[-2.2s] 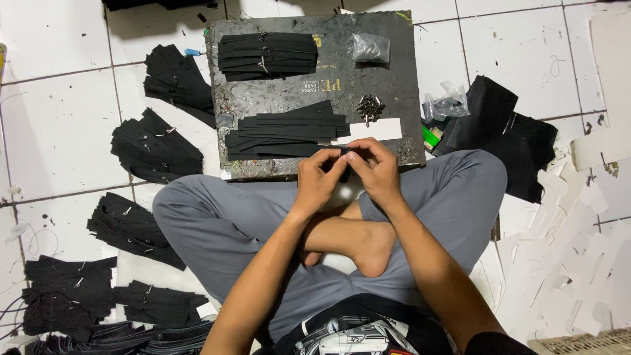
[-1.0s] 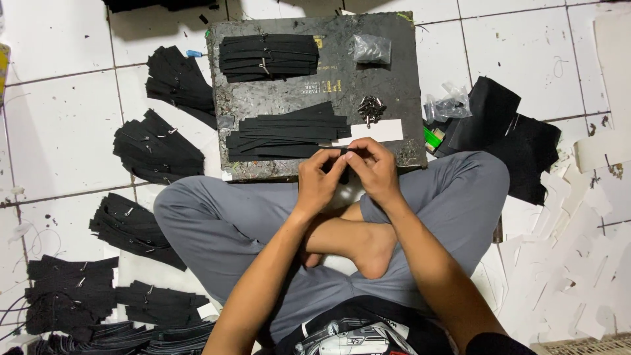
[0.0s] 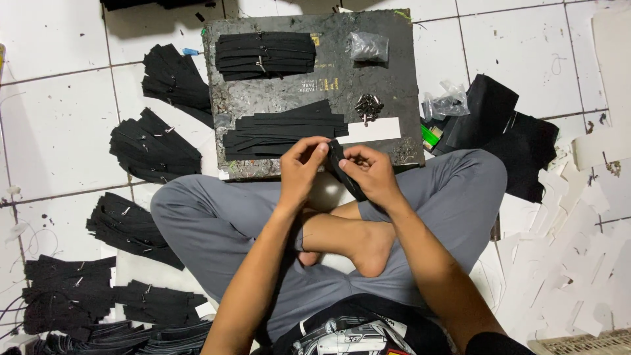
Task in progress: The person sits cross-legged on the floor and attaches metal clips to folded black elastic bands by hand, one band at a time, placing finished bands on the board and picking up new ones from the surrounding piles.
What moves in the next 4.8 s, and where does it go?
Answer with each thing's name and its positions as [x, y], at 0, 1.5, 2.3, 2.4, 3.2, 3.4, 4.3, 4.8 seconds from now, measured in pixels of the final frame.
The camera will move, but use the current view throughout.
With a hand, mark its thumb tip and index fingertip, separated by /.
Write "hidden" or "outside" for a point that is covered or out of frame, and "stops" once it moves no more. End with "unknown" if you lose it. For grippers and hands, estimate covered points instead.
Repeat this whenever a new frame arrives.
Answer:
black elastic band: [339, 168] [332, 157] [317, 151] [315, 147] [270, 62] [270, 62] hidden hidden
left hand: [327, 147]/[330, 142] [325, 153]/[322, 157] [294, 139]/[295, 148] [287, 140]/[288, 148] [219, 84]/[186, 76] [209, 104]/[198, 95] [312, 148]/[315, 135] [306, 144]/[310, 140]
right hand: [341, 164]/[343, 157] [339, 165]/[338, 156] [353, 153]/[351, 140] [353, 148]/[353, 134] [324, 60]/[328, 33] [352, 98]/[351, 87] [380, 139]/[378, 137] [386, 140]/[384, 137]

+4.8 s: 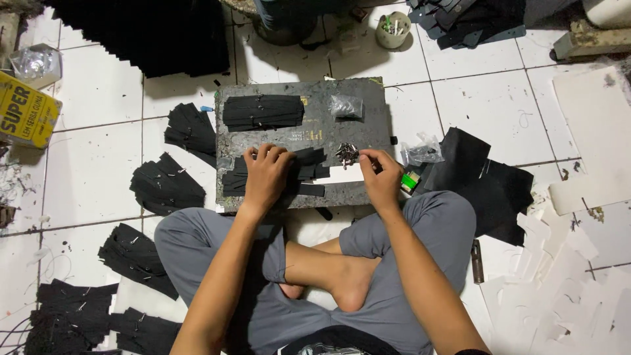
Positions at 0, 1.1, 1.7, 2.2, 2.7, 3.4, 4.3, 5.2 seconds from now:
black elastic band: [286, 170] [331, 186] [332, 181] [333, 180] [331, 182] [330, 179] [326, 187] [326, 185]
small metal clip: hidden hidden hidden hidden [358, 139] [349, 157] [341, 164] [336, 169]
left hand: [292, 160]/[294, 156] [324, 171]/[326, 169] [329, 175]/[331, 171] [327, 172]/[329, 170] [327, 173]/[328, 170] [327, 170]/[328, 165] [330, 176]/[332, 173] [325, 174]/[327, 173]
right hand: [362, 158]/[360, 155] [337, 175]/[337, 168] [337, 169]/[338, 167] [359, 147]/[355, 147] [361, 141]/[360, 137] [355, 156]/[352, 151] [344, 162]/[343, 154] [344, 164]/[342, 158]

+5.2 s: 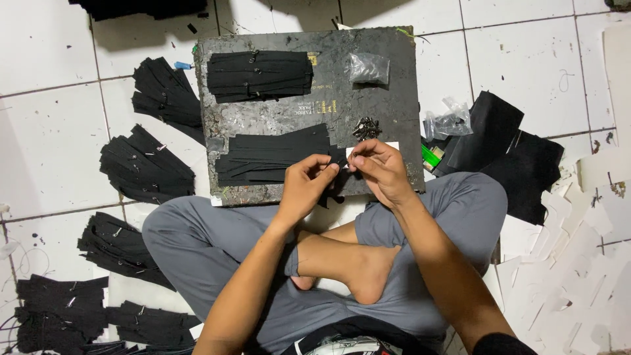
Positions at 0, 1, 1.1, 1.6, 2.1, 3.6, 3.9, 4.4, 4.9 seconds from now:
black elastic band: [334, 182] [335, 185] [334, 186] [334, 196] [331, 194] [337, 191] stops
left hand: [334, 169]/[335, 167] [335, 170]/[337, 168] [333, 171]/[335, 169] [334, 176]/[333, 176] [333, 177]/[330, 177] [333, 173]/[333, 175] [334, 172]/[335, 172] [337, 174]/[339, 173] [342, 178]/[343, 181]
right hand: [358, 159]/[354, 150] [354, 162]/[349, 157] [353, 163]/[348, 157] [347, 171]/[345, 164] [344, 173]/[343, 167] [345, 169]/[336, 167] [346, 166]/[339, 162] [346, 170]/[345, 157] [343, 173]/[344, 168]

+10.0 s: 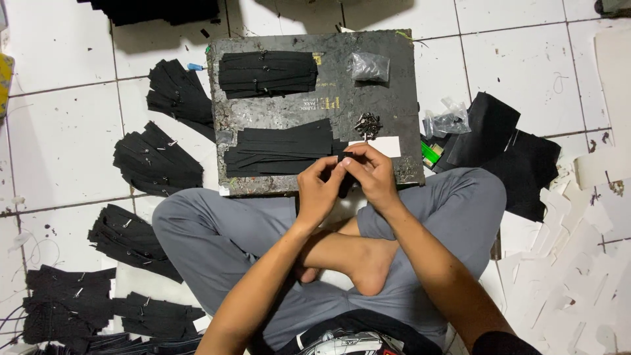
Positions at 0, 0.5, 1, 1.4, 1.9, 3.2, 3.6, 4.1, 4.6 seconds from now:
black elastic band: [344, 177] [329, 164] [331, 159] [329, 156] [337, 170] [272, 72] [273, 79] stops
left hand: [342, 166]/[343, 165] [318, 149]/[319, 148] [325, 150]/[322, 148] [313, 146]/[313, 146] [335, 156]/[330, 164] [234, 81]/[207, 76] [216, 121]/[213, 111] [316, 167]/[317, 157] [329, 170]/[327, 167]
right hand: [344, 159]/[346, 157] [338, 175]/[338, 170] [341, 167]/[339, 160] [340, 165]/[338, 164] [343, 164]/[340, 162] [312, 69]/[321, 45] [344, 144]/[340, 137] [376, 161]/[373, 159] [374, 165]/[371, 163]

